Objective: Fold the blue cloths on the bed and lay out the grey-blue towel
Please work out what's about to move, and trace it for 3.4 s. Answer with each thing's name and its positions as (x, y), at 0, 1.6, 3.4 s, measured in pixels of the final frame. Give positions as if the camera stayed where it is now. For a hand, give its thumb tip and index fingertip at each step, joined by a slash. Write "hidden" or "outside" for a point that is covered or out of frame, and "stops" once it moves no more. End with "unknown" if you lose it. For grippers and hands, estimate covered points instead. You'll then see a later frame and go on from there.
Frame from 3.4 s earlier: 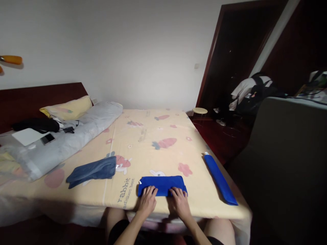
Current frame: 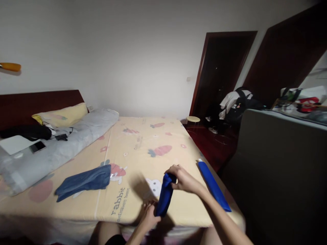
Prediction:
bright blue cloth: (166, 194) (205, 185) (205, 183)
grey-blue towel: (85, 181) (86, 178) (153, 203)
left hand: (158, 217)/(159, 204) (101, 165)/(101, 165) (134, 188)/(131, 189)
right hand: (174, 183)/(165, 173) (209, 205)/(209, 198) (196, 194)/(191, 184)

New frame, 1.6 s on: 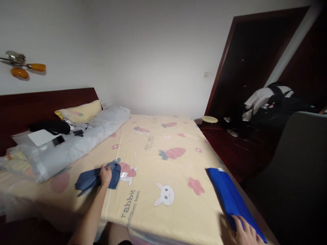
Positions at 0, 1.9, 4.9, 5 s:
grey-blue towel: (98, 178) (165, 212) (163, 190) (163, 190)
left hand: (112, 164)/(112, 164) (145, 191)/(141, 192) (109, 198)/(107, 203) (107, 198)/(106, 202)
right hand: (233, 226)/(232, 217) (215, 209)/(209, 196) (218, 221)/(216, 218) (218, 223)/(215, 217)

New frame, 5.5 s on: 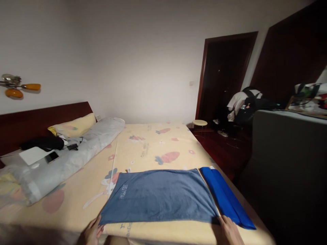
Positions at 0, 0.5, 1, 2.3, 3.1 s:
left hand: (100, 214)/(99, 217) (98, 215)/(97, 218) (141, 208)/(145, 205) (137, 179)/(136, 173) (137, 179)/(135, 173)
right hand: (221, 223)/(215, 220) (223, 225)/(218, 221) (191, 212)/(186, 211) (185, 179)/(187, 173) (190, 180)/(193, 174)

